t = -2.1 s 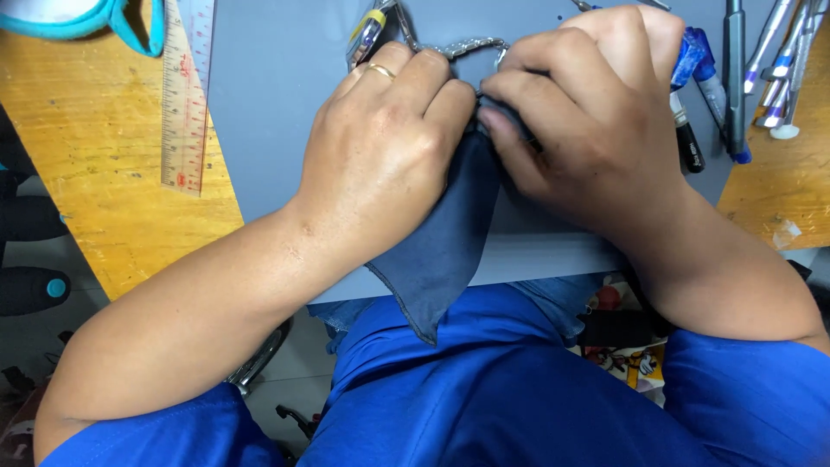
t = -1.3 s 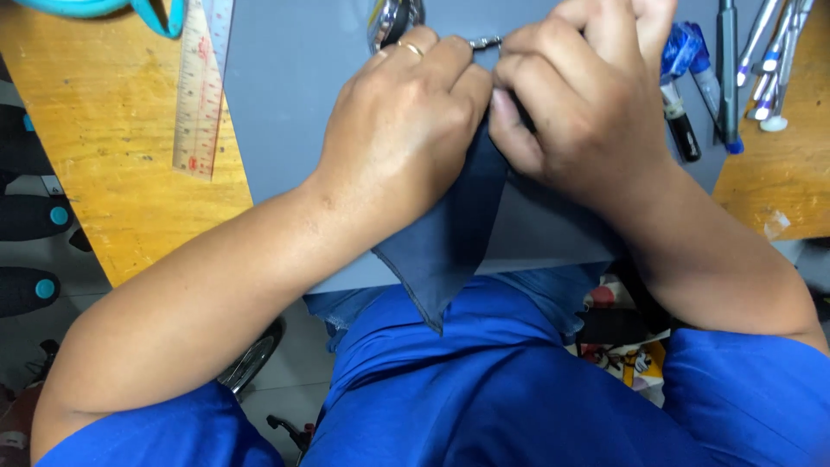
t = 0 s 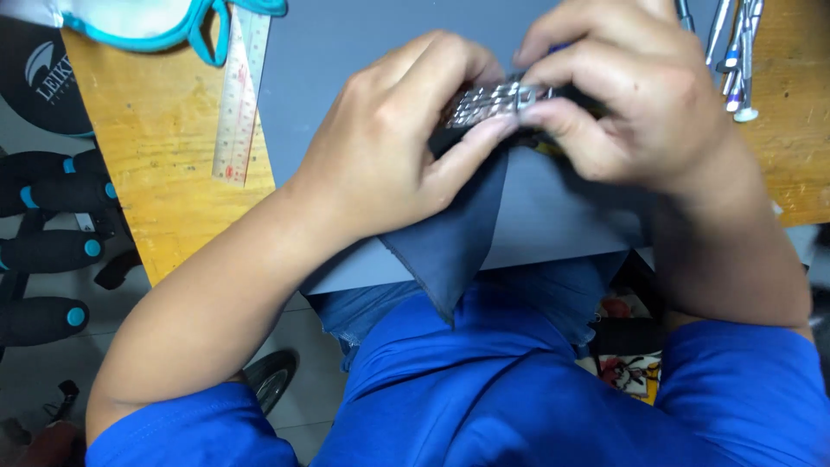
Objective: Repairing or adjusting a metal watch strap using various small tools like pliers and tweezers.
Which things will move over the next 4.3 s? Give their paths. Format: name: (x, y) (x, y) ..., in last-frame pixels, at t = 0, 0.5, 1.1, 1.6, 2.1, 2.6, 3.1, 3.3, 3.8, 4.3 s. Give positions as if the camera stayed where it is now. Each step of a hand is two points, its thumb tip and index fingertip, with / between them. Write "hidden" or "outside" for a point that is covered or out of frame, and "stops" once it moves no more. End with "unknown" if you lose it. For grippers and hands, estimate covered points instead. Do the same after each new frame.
silver metal-strap wristwatch: (490, 104) (483, 126) (535, 91) (524, 82) (526, 90) (521, 105) (529, 106) (533, 111) (526, 122) (545, 83)
left hand: (514, 110)/(493, 81) (511, 144)/(438, 159) (500, 86)/(496, 131) (483, 52)/(492, 98) (489, 54)/(504, 71) (495, 61)/(498, 94) (497, 70)/(510, 100) (499, 70)/(511, 101) (492, 59)/(514, 80) (508, 117)/(513, 96)
right hand: (522, 107)/(526, 87) (500, 137)/(516, 124) (577, 105)/(560, 102) (580, 79)/(556, 79) (554, 90)/(526, 82) (551, 100)/(534, 95) (558, 93)/(552, 102) (563, 80)/(556, 97) (541, 90)/(559, 127) (596, 106)/(566, 98)

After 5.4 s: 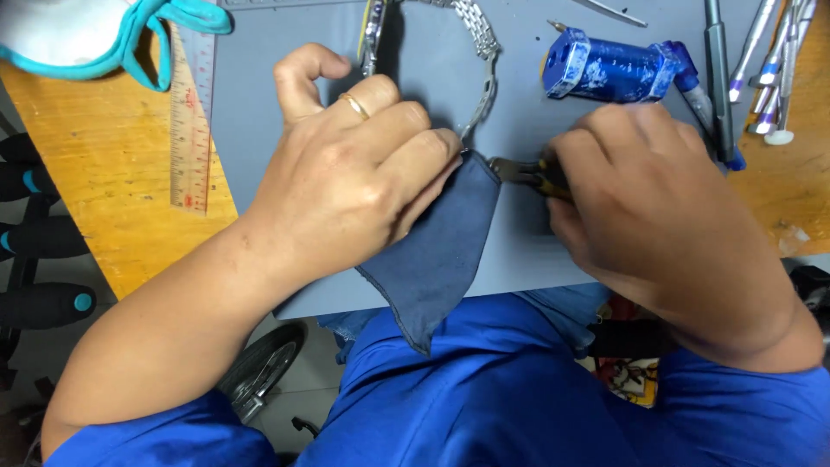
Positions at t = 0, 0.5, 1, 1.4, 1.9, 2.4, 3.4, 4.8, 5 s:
silver metal-strap wristwatch: (428, 58) (414, 95) (402, 107) (410, 113) (430, 112) (426, 113) (447, 114) (485, 112) (530, 136)
yellow-handled pliers: (538, 174) (532, 185) (509, 186) (514, 190) (522, 188) (518, 192) (572, 197) (617, 215) (657, 222)
thin metal strap pin: hidden hidden hidden hidden hidden hidden (512, 167) (552, 186) (538, 181)
left hand: (455, 125)/(430, 150) (428, 147)/(413, 195) (425, 152)/(414, 189) (426, 148)/(421, 190) (428, 150)/(422, 192) (427, 147)/(421, 194) (461, 181)/(438, 186) (481, 166)/(470, 165) (516, 152)/(500, 165)
right hand: (559, 196)/(580, 175) (550, 203)/(599, 223) (528, 199)/(566, 226) (548, 196)/(585, 238) (534, 193)/(579, 226) (545, 198)/(587, 238) (569, 224)/(603, 225) (620, 238)/(649, 241) (661, 251)/(685, 254)

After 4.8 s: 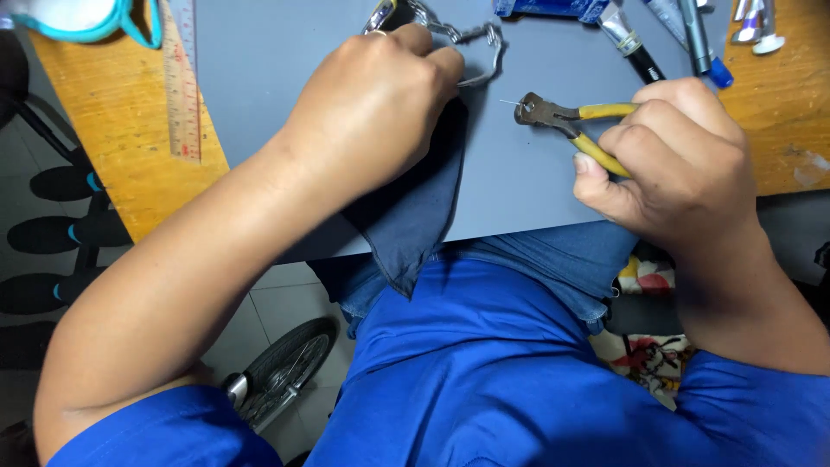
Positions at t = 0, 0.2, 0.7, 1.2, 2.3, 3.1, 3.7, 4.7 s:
silver metal-strap wristwatch: (434, 31) (456, 26) (320, 21) outside outside outside outside outside
yellow-handled pliers: (577, 125) (609, 118) (526, 65) (492, 14) (486, 21) (484, 33) (486, 32) hidden
dark blue cloth: (415, 201) (413, 178) (430, 119) stops
thin metal strap pin: (510, 102) (489, 92) (423, 58) (402, 22) (403, 25) (403, 32) (405, 33) (404, 100)
left hand: (438, 88)/(429, 89) (447, 47)/(432, 60) (294, 11)/(311, 15) outside outside outside outside (408, 80)/(396, 87)
right hand: (580, 146)/(614, 150) (613, 145)/(646, 152) (535, 97)/(579, 89) (491, 48)/(545, 46) (481, 56)/(542, 51) (479, 68)/(534, 54) (481, 72)/(537, 62) (420, 54)/(407, 37)

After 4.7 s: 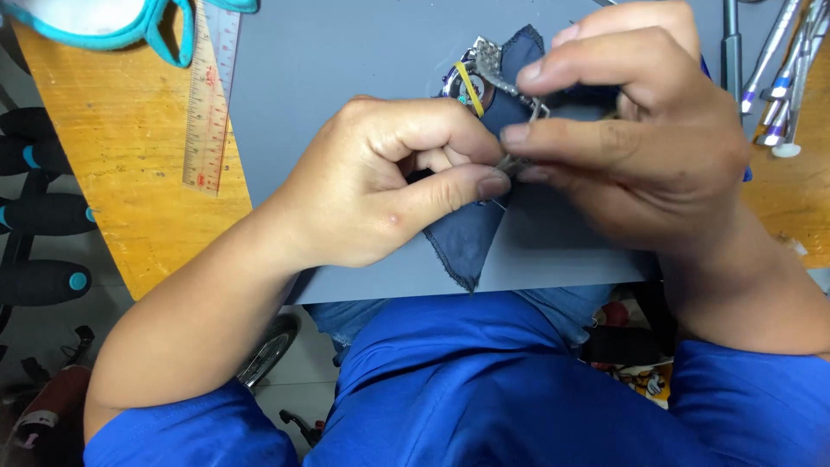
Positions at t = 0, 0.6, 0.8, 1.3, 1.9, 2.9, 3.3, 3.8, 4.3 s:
silver metal-strap wristwatch: (493, 93) (514, 103) (518, 102) (521, 106) (518, 115) (521, 116) (517, 124) (523, 126) (528, 125)
thin metal strap pin: (498, 204) hidden hidden hidden (538, 200) (538, 226) (541, 237) (548, 236) (553, 243)
left hand: (505, 184)/(492, 189) (482, 172)/(502, 132) (489, 165)/(502, 150) (501, 158)/(514, 97) (505, 178)/(509, 122) (521, 207)/(532, 173) (532, 216)/(536, 198) (534, 215)/(538, 199) (538, 223)/(543, 207)
right hand: (527, 165)/(511, 140) (597, 122)/(607, 99) (587, 122)/(590, 102) (546, 136)/(537, 119) (541, 166)/(536, 158) (530, 207)/(578, 152) (534, 206)/(552, 161) (543, 214)/(552, 161) (550, 216)/(552, 160)

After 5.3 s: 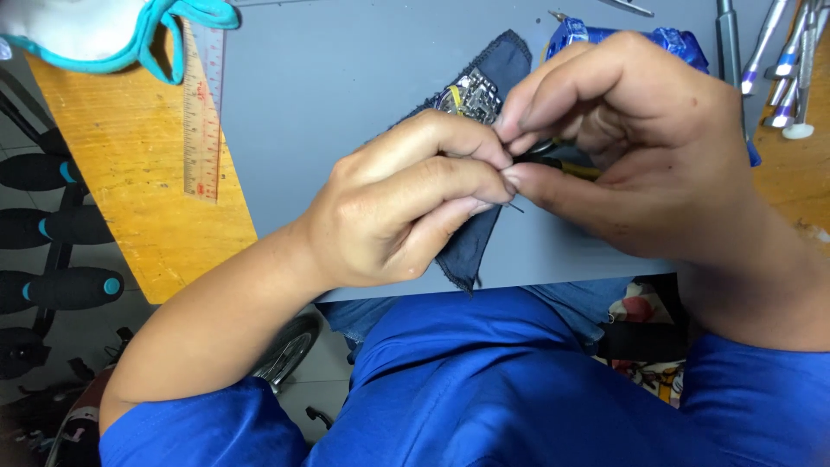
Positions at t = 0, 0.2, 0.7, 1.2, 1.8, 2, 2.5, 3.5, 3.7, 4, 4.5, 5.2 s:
silver metal-strap wristwatch: (477, 109) (470, 103) (460, 90) (460, 93) (462, 97) (463, 95) (457, 95) (455, 98) (453, 100) (458, 97) (462, 99) (465, 96)
thin metal strap pin: (515, 208) (510, 195) (499, 178) (495, 179) (504, 172) (506, 167) (497, 167) (486, 174) (486, 174) (489, 171) hidden hidden
left hand: (483, 187)/(504, 186) (466, 176)/(488, 175) (453, 165)/(473, 164) (456, 168)/(475, 163) (472, 174)/(479, 168) (476, 173)/(479, 165) (473, 175)/(470, 162) (456, 170)/(455, 163) (459, 171)/(457, 165) (465, 173)/(466, 158) (472, 179)/(475, 164) (477, 177)/(481, 163)
right hand: (504, 170)/(538, 115) (516, 165)/(544, 118) (508, 199)/(521, 177) (502, 186)/(520, 174) (511, 170)/(529, 161) (513, 168)/(529, 158) (513, 167)/(522, 159) (486, 189)/(508, 181) (491, 187)/(512, 179) (498, 184)/(518, 166) (509, 188)/(520, 173) (516, 184)/(523, 174)

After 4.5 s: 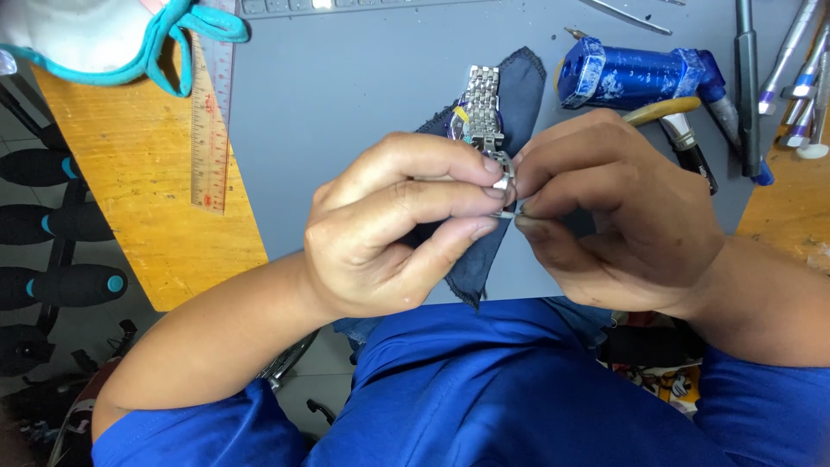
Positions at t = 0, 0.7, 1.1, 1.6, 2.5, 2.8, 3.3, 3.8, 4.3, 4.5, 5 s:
silver metal-strap wristwatch: (484, 132) (487, 130) (491, 131) (487, 136) (496, 188) (441, 159) (428, 144) (423, 142) (420, 136) (418, 136) (355, 188)
blue octagonal tool block: (629, 75) (629, 75) (629, 75) (629, 75) (634, 101) (635, 108) (579, 91) (474, 121) (456, 116) (449, 112) (577, 80)
left hand: (493, 214)/(497, 200) (497, 212)/(503, 200) (498, 209)/(505, 204) (503, 217)/(493, 193) (472, 211)/(483, 168) (412, 147)/(450, 133) (425, 152)/(407, 131) (420, 121)/(399, 133) (413, 119)/(395, 143) (406, 120)/(391, 145) (366, 95)/(353, 108)
right hand: (529, 221)/(540, 206) (537, 219)/(544, 209) (540, 206)/(539, 204) (532, 222)/(539, 208) (511, 190)/(523, 150) (611, 108)/(641, 53) (569, 128)/(576, 42) (472, 149)/(483, 67) (472, 152)/(476, 73) (467, 148)/(472, 75) (544, 123)/(587, 21)

